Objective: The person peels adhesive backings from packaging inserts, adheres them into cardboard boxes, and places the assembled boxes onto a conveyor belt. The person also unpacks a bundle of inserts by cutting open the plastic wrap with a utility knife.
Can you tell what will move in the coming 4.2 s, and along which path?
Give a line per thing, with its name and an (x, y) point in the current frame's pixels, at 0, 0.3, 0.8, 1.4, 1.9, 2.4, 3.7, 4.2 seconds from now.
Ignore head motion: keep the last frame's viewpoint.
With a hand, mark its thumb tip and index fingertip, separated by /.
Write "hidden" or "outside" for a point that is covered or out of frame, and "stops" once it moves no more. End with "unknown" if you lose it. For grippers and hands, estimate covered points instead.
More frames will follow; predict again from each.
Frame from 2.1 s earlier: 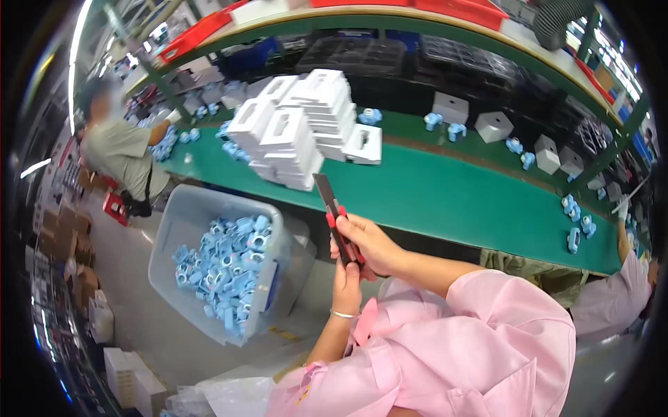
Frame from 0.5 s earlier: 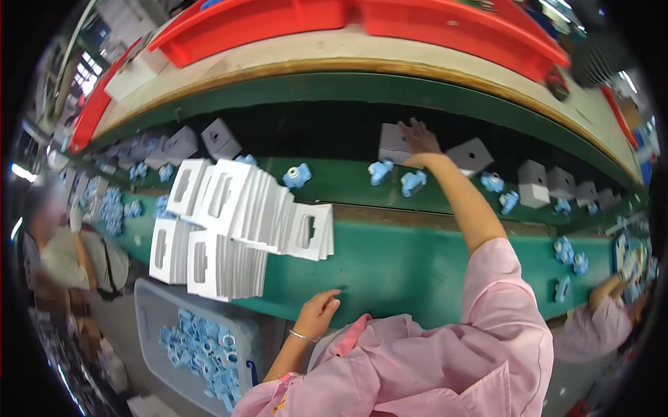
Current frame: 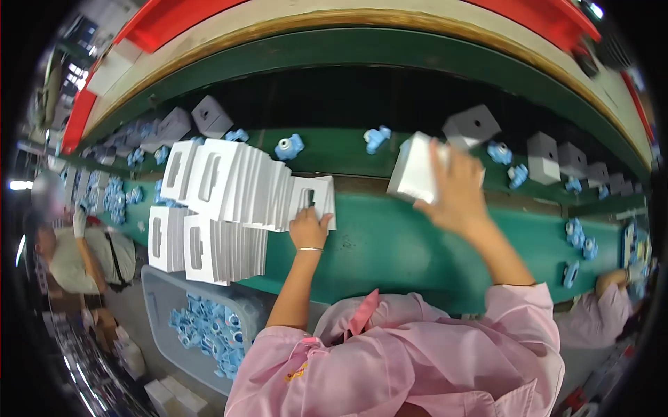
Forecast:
white box with round hole: (420, 169) (424, 224) (428, 220) (428, 220) (428, 220) (433, 225) (453, 233) (472, 223)
white foam insert with cutout: (311, 200) (365, 205) (429, 261) (455, 237) (439, 229) (450, 234) (468, 239) (485, 225)
yellow adhesive backing: hidden hidden (455, 288) (542, 331) hidden hidden hidden hidden
left hand: (329, 215)/(313, 210) (369, 247)/(365, 227) (427, 303)/(434, 286) (472, 284)/(476, 265) (430, 260)/(436, 241) (432, 252)/(442, 236) (448, 256)/(462, 242) (451, 240)/(458, 212)
right hand: (420, 198)/(434, 143) (415, 243)/(432, 211) (459, 298)/(458, 296) (529, 336)/(528, 337) (480, 289)/(495, 270) (471, 270)/(481, 262) (482, 271)/(490, 264) (490, 253)/(500, 218)

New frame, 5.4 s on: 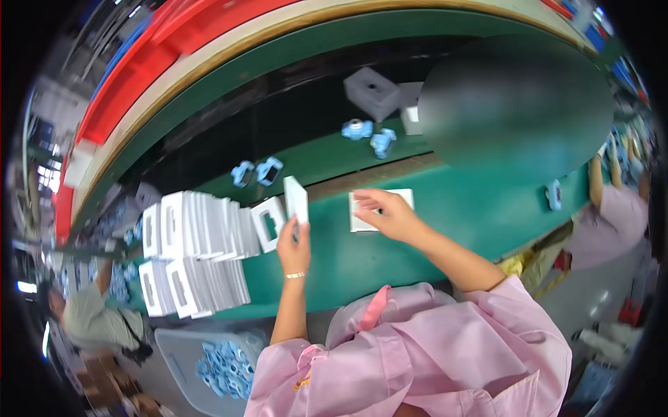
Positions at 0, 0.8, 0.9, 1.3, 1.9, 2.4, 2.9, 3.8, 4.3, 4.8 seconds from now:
white box with round hole: (381, 210) (421, 210) (421, 210) (421, 210) (421, 210) (421, 210) (421, 210) (424, 202) stops
white foam insert with cutout: (296, 201) (489, 237) (496, 242) (461, 196) (501, 209) (514, 214) (478, 202) (430, 201) stops
yellow adhesive backing: hidden hidden (498, 253) (474, 210) (503, 246) hidden hidden hidden hidden hidden
left hand: (307, 228)/(297, 218) (465, 261)/(466, 245) (474, 265)/(477, 252) (447, 215)/(445, 199) (483, 229)/(485, 218) (492, 237)/(489, 225) (459, 226)/(458, 216) (409, 226)/(409, 208) stops
right hand: (356, 217)/(355, 198) (500, 264)/(502, 265) (506, 263)/(508, 263) (552, 283)/(551, 283) (521, 248)/(519, 245) (507, 242)/(507, 236) (555, 233)/(552, 231) (445, 225)/(453, 206) stops

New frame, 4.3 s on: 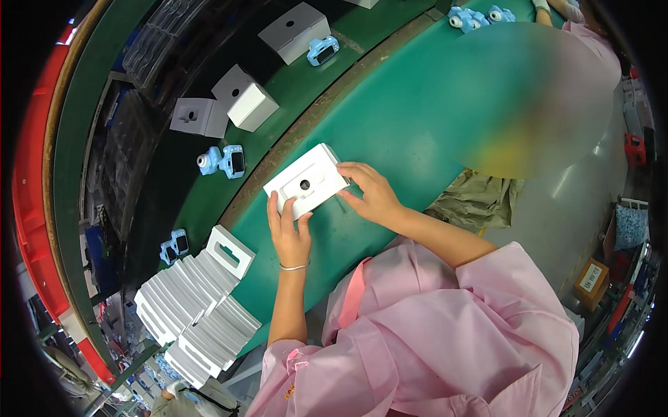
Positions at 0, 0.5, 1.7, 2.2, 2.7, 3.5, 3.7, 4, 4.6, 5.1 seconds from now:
white box with round hole: (307, 181) (307, 181) (184, 142) stops
white box with round hole: (244, 98) (244, 98) (332, 145) (333, 157) (338, 146) (338, 146) (338, 146) (341, 140) (346, 139) (350, 133)
white foam insert with cutout: (305, 182) (305, 181) (176, 141) stops
white foam insert with cutout: (230, 251) (230, 251) (230, 251) (234, 230) (371, 200) (311, 141) (357, 147) (356, 133) (359, 128) (361, 123)
yellow adhesive backing: hidden hidden hidden hidden (401, 209) (533, 145) hidden hidden hidden hidden
left hand: (307, 214)/(294, 199) (308, 215)/(296, 197) (293, 187)/(268, 176) (260, 239)/(248, 236) (387, 233)/(373, 206) (361, 190)/(322, 166) (364, 189)/(343, 167) (358, 170)/(340, 151) (359, 164)/(345, 144) (361, 157)/(350, 135)
right hand: (344, 192)/(340, 171) (346, 192)/(341, 171) (315, 151)/(312, 114) (307, 206)/(294, 183) (409, 219)/(409, 217) (515, 138)/(517, 126) (443, 168)/(441, 131) (398, 148)/(397, 126) (401, 138)/(401, 125) (403, 132)/(403, 120)

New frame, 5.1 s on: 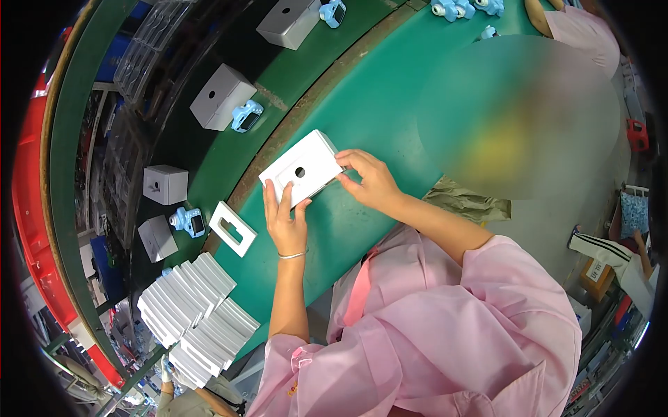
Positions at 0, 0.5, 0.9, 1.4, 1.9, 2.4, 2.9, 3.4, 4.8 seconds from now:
white box with round hole: (303, 170) (312, 161) (195, 169) (192, 178) stops
white box with round hole: (222, 97) (222, 97) (216, 103) (292, 136) (322, 137) (322, 137) (322, 137) (325, 133) (339, 117)
white foam insert with cutout: (300, 170) (306, 159) (183, 172) stops
white foam insert with cutout: (233, 228) (233, 228) (233, 228) (244, 223) (290, 173) (319, 143) (293, 153) (328, 127) (344, 107)
left hand: (306, 201)/(291, 183) (309, 198)/(298, 174) (196, 197)/(182, 187) (256, 220)/(238, 223) (320, 219)/(300, 195) (360, 184)/(340, 151) (324, 196)/(302, 179) (324, 158)/(313, 139) (341, 138)/(333, 115)
right hand: (343, 175)/(340, 164) (355, 161)/(341, 144) (235, 96)/(205, 76) (300, 154)/(259, 111) (317, 199)/(308, 189) (533, 146)/(533, 144) (488, 129)/(489, 104) (371, 138)/(372, 115) (388, 115)/(385, 99)

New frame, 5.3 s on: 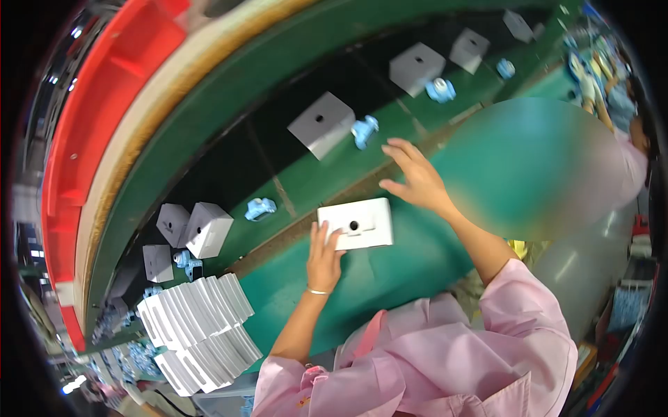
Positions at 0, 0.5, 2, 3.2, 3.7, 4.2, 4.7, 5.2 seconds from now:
white box with round hole: (355, 223) (273, 165) (255, 171) stops
white box with round hole: (322, 124) (335, 114) (440, 243) (409, 213) (413, 206) (417, 201) (422, 194) (420, 184)
white foam insert with cutout: (354, 223) (261, 167) (247, 168) stops
white foam insert with cutout: hidden hidden (388, 257) (395, 210) (400, 206) (404, 201) (410, 196) (411, 187)
left hand: (340, 250)/(339, 230) (263, 176)/(256, 172) (395, 288)/(392, 257) (384, 237)/(379, 220) (389, 234)/(386, 216) (395, 229)/(392, 211) (401, 224)/(400, 204) (403, 216)/(404, 194)
right hand: (389, 181)/(388, 153) (331, 122)/(327, 110) (564, 270)/(564, 269) (427, 229)/(432, 212) (434, 224)/(436, 208) (438, 217)/(440, 202) (442, 212)/(443, 194) (444, 162)/(440, 136)

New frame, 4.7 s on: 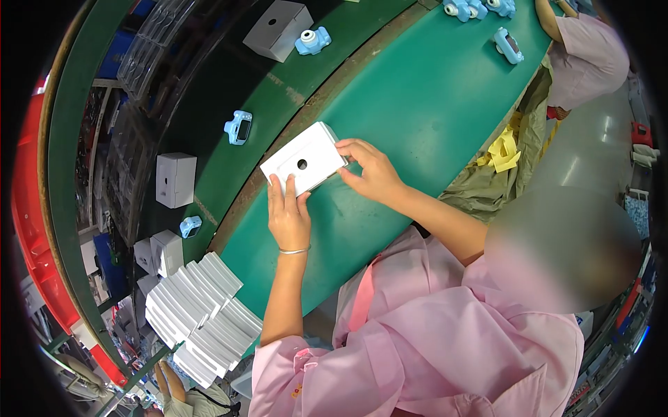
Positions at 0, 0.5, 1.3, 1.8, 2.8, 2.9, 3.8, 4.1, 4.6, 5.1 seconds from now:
white box with round hole: (305, 162) (303, 153) (201, 139) stops
white box with round hole: (278, 29) (278, 29) (281, 153) (351, 143) (351, 143) (351, 143) (351, 143) (357, 135) (360, 132) (360, 130)
white foam insert with cutout: (303, 163) (300, 152) (191, 137) stops
white foam insert with cutout: hidden hidden (152, 325) (255, 229) (467, 151) (461, 137) (352, 140) (355, 135) (359, 132) (359, 130)
yellow adhesive backing: hidden hidden hidden hidden (495, 158) (505, 141) hidden hidden hidden hidden
left hand: (304, 196)/(290, 177) (301, 188)/(287, 167) (162, 304)/(151, 311) (299, 259)/(272, 242) (479, 200)/(468, 173) (470, 183)/(457, 150) (352, 180)/(338, 162) (353, 176)/(341, 156) (355, 170)/(343, 151) (355, 168)/(345, 149)
right hand: (345, 171)/(337, 150) (332, 111)/(324, 80) (313, 165)/(278, 146) (314, 273)/(289, 252) (521, 158)/(522, 156) (539, 151)/(541, 150) (402, 160)/(397, 134) (399, 145)/(400, 129) (402, 139)/(403, 126) (403, 137)/(402, 124)

